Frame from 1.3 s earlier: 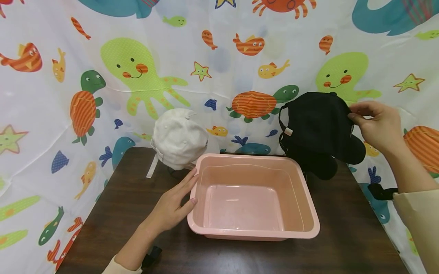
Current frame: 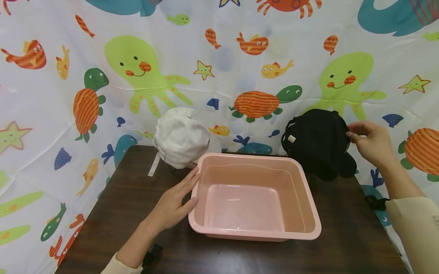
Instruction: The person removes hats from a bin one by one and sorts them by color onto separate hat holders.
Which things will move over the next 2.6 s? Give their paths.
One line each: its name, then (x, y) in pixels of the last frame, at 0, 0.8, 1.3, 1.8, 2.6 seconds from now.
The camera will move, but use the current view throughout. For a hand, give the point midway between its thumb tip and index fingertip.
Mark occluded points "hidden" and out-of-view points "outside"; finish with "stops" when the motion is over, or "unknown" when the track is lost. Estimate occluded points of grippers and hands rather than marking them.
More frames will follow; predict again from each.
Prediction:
right hand: (347, 130) (340, 134) (340, 136) (340, 139) (347, 141)

